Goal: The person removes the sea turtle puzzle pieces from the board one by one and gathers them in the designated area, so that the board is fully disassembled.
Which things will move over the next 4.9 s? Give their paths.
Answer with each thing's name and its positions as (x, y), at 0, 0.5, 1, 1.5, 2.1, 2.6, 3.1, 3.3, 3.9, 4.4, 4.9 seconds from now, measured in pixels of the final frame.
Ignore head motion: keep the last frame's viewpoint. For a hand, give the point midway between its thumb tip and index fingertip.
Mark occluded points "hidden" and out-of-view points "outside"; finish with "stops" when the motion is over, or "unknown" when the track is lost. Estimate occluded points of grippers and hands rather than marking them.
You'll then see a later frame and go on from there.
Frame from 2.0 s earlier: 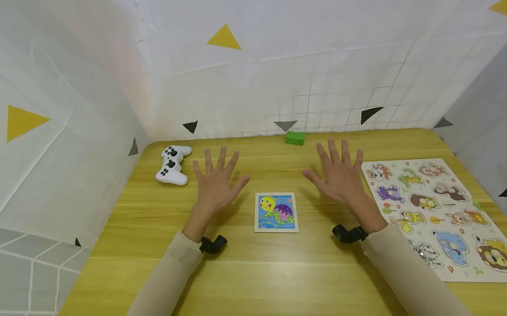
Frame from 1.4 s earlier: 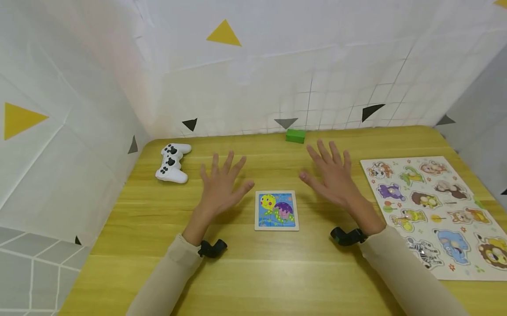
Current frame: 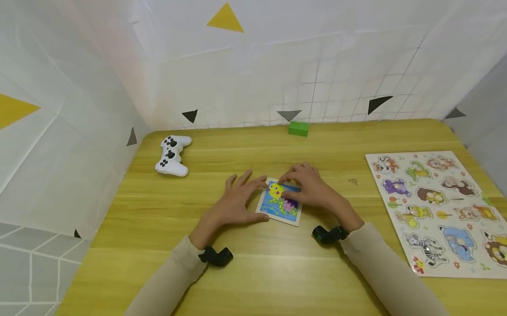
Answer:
yellow and blue corner puzzle piece: (273, 187) (273, 187) (273, 187) (273, 187) (273, 187) (271, 183) (271, 184) (271, 184) (272, 183) (274, 182) (277, 165)
right hand: (285, 190) (286, 185) (283, 182) (284, 183) (283, 182) (282, 182) (283, 182) (283, 183) (283, 181) (279, 181) (283, 161)

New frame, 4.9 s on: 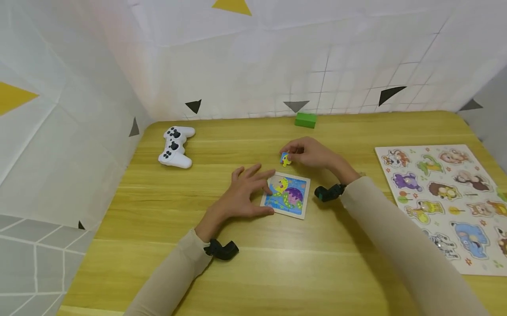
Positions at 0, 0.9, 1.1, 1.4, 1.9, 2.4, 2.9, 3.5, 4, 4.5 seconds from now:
yellow and blue corner puzzle piece: (285, 159) (280, 154) (278, 150) (275, 147) stops
right hand: (289, 155) (285, 153) (282, 149) (280, 146) (281, 143) (290, 164) (293, 181) stops

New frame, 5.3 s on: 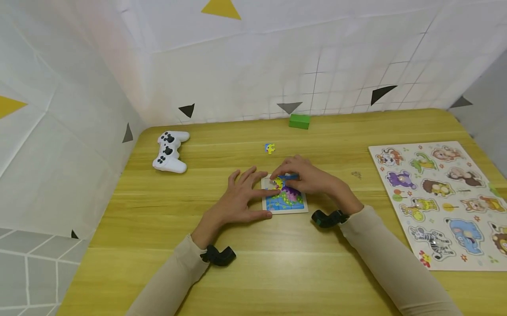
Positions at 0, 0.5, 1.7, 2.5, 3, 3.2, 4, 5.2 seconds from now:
yellow and blue edge puzzle piece: (280, 182) (280, 182) (280, 181) (281, 176) (287, 162) (288, 155) (285, 147) (286, 147)
right hand: (284, 182) (286, 179) (287, 179) (287, 173) (294, 159) (296, 153) (292, 144) (292, 146)

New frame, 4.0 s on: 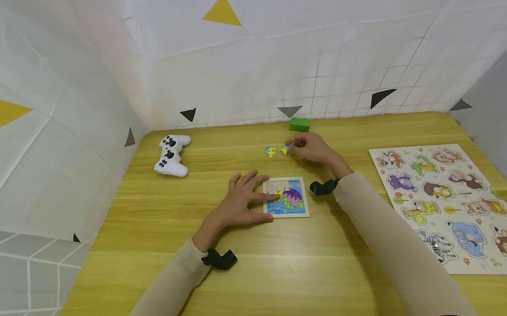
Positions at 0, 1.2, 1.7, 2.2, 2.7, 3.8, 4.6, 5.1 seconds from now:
right hand: (293, 147) (293, 149) (293, 148) (302, 153) (298, 176) (298, 193) stops

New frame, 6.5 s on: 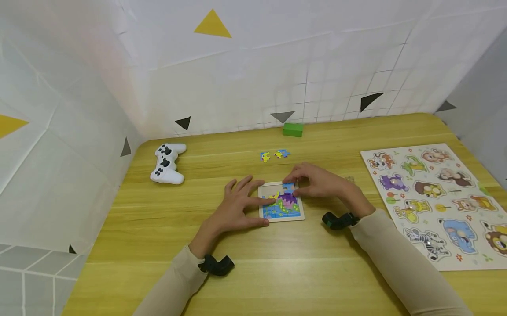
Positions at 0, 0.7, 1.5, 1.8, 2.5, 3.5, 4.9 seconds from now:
blue and purple corner puzzle piece: (289, 188) (296, 178) (303, 165) (303, 159) (303, 153) stops
right hand: (293, 190) (301, 178) (308, 166) (309, 159) (309, 152) (308, 150) (280, 200)

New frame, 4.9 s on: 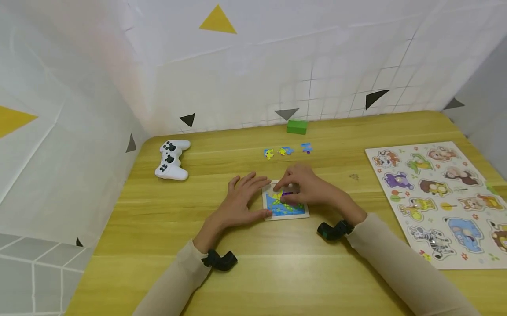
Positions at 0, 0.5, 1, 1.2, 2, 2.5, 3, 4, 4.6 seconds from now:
blue edge puzzle piece with yellow tab: (273, 198) (275, 203) (275, 205) (275, 206) (274, 205) (274, 201) (275, 195) (274, 171) (272, 169)
right hand: (284, 197) (284, 204) (284, 205) (283, 206) (282, 205) (281, 200) (283, 192) (279, 167) (277, 168)

